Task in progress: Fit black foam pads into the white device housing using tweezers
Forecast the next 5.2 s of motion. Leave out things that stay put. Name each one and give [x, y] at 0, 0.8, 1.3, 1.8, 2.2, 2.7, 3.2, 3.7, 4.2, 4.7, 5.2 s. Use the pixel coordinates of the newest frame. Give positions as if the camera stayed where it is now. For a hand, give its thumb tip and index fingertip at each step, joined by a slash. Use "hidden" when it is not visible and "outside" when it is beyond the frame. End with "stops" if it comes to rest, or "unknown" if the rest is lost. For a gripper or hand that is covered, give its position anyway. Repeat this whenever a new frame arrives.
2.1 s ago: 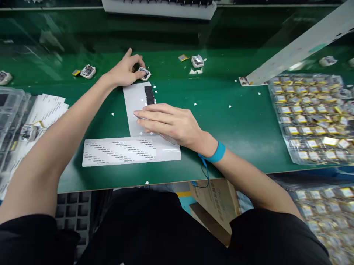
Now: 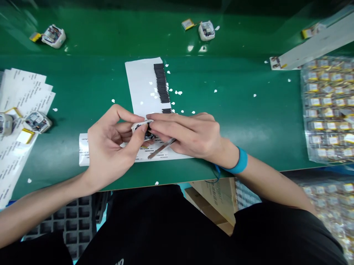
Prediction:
white device housing with battery: [143, 130] [145, 135] [141, 136] [137, 136] [138, 135] [139, 137] [138, 138] [140, 139] [139, 130] [144, 137] [151, 141]
metal tweezers: [163, 147] [171, 133] [173, 135] [171, 114] [180, 109] [180, 114] [178, 120] [178, 124] [167, 134] [154, 155] [176, 107]
left hand: [158, 126]/[145, 127] [154, 132]/[159, 127] [156, 133]/[155, 130] [147, 130]/[147, 131] [147, 129]/[149, 127] [145, 129]/[146, 128] [148, 129]/[148, 130] [146, 131]/[147, 130] [146, 125]/[144, 124] [150, 133]/[145, 137] [157, 142]/[157, 137]
right hand: [161, 127]/[151, 127] [160, 122]/[152, 122] [158, 129]/[151, 123] [152, 127]/[155, 128] [156, 123]/[155, 126] [156, 125]/[155, 129] [153, 127]/[151, 123] [157, 129]/[150, 126] [168, 120]/[154, 124] [165, 135]/[149, 125] [157, 119]/[157, 133]

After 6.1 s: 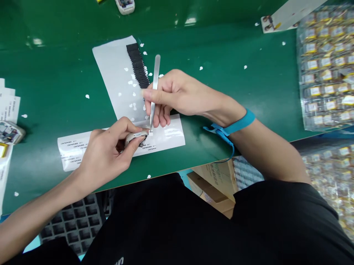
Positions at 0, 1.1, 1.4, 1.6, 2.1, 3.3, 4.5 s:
white device housing with battery: [137, 138] [139, 140] [139, 140] [139, 142] [147, 135] [89, 90] [116, 121]
metal tweezers: [154, 92] [154, 83] [154, 83] [155, 87] [171, 72] [218, 13] [179, 150]
left hand: [142, 137]/[140, 138] [144, 145]/[151, 133] [143, 143]/[149, 137] [140, 139]/[146, 143] [143, 133]/[154, 130] [98, 104]/[104, 100] [120, 121]/[108, 129]
right hand: [133, 96]/[150, 117] [126, 113]/[143, 119] [125, 111]/[143, 120] [127, 118]/[138, 126] [156, 88]/[159, 100] [185, 32]/[175, 68] [138, 139]/[137, 143]

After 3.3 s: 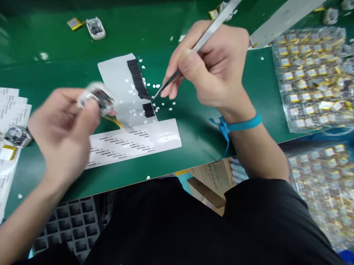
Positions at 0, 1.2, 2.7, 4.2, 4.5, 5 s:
white device housing with battery: [98, 99] [115, 125] [118, 129] [115, 125] [96, 106] [39, 78]
metal tweezers: [196, 48] [175, 148] hidden [177, 128] [183, 110] [158, 124]
left hand: [104, 110]/[110, 106] [123, 125]/[113, 131] [125, 130]/[113, 136] [122, 122]/[111, 132] [117, 107]/[109, 106] [34, 24]/[13, 4]
right hand: [174, 59]/[169, 82] [140, 140]/[138, 144] unknown

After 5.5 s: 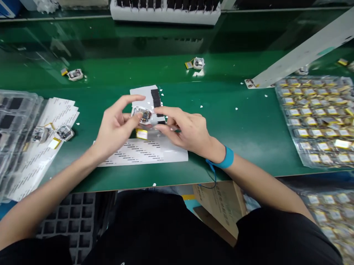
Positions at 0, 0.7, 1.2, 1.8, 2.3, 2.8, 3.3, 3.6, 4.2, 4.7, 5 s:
white device housing with battery: [142, 116] [143, 130] [142, 135] [144, 134] [143, 135] [142, 136] [140, 135] [140, 136] [140, 136] [143, 135] [140, 133]
metal tweezers: [173, 127] [166, 148] [170, 128] [172, 138] [172, 139] [168, 143] [168, 136] [168, 129] [176, 122] [167, 128] [165, 135]
left hand: [146, 112]/[143, 100] [148, 131]/[146, 127] unknown
right hand: [159, 124]/[152, 113] [159, 130]/[151, 130] [152, 130]/[154, 129] [161, 127]/[152, 127] [155, 130]/[151, 129] [158, 130]/[150, 127] [155, 130]/[151, 129] [155, 129]/[152, 130] [151, 127]/[149, 129] [155, 127]/[153, 127] [158, 125]/[148, 124]

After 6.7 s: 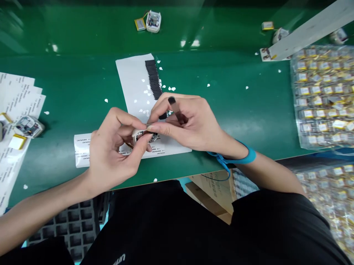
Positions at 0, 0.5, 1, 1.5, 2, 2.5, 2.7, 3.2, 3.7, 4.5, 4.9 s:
white device housing with battery: [145, 136] [148, 147] [148, 144] [149, 141] [156, 144] [154, 145] [156, 144] [161, 141] [160, 137] [119, 93] [128, 101]
metal tweezers: [176, 110] [185, 110] [173, 113] [197, 92] [185, 95] [186, 96] [215, 85] [205, 103] [202, 102] hidden [221, 132]
black foam pad: hidden hidden hidden hidden hidden hidden hidden hidden hidden [186, 35] [141, 110]
left hand: [148, 135]/[143, 131] [151, 144]/[154, 145] [152, 140]/[152, 141] [155, 144]/[160, 136] [156, 151]/[169, 140] [157, 144]/[167, 144] [156, 143]/[167, 140] [157, 140]/[161, 142] [157, 137]/[162, 138] [120, 96]/[123, 89] [128, 103]/[125, 103]
right hand: [143, 131]/[151, 129] [170, 103]/[166, 130] [159, 130]/[170, 141] [175, 107]/[171, 117] [157, 113]/[167, 130] [152, 121]/[163, 135] [179, 92]/[178, 117] [188, 109]/[183, 120] [185, 107]/[180, 119] unknown

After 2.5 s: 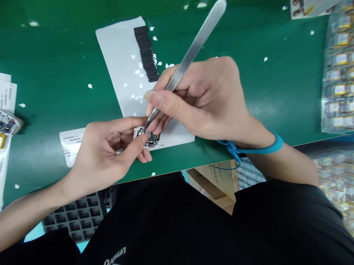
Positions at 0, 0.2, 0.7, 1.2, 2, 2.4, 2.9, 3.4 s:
white device housing with battery: [147, 138] [150, 136] [157, 132] [156, 128] [89, 70] [108, 84] [114, 101] [124, 104]
metal tweezers: [184, 66] hidden [211, 81] [207, 79] hidden hidden [210, 135] [222, 113]
black foam pad: hidden hidden hidden hidden hidden [113, 92] [118, 117] [124, 119]
left hand: [151, 137]/[162, 136] [150, 136]/[162, 131] [152, 132]/[157, 133] [152, 127]/[157, 128] [93, 76]/[92, 63] [110, 86]/[104, 87] [120, 107]/[96, 114] [129, 108]/[115, 111]
right hand: [136, 108]/[155, 126] [172, 59]/[173, 100] [188, 90]/[182, 106] [185, 88]/[179, 104] unknown

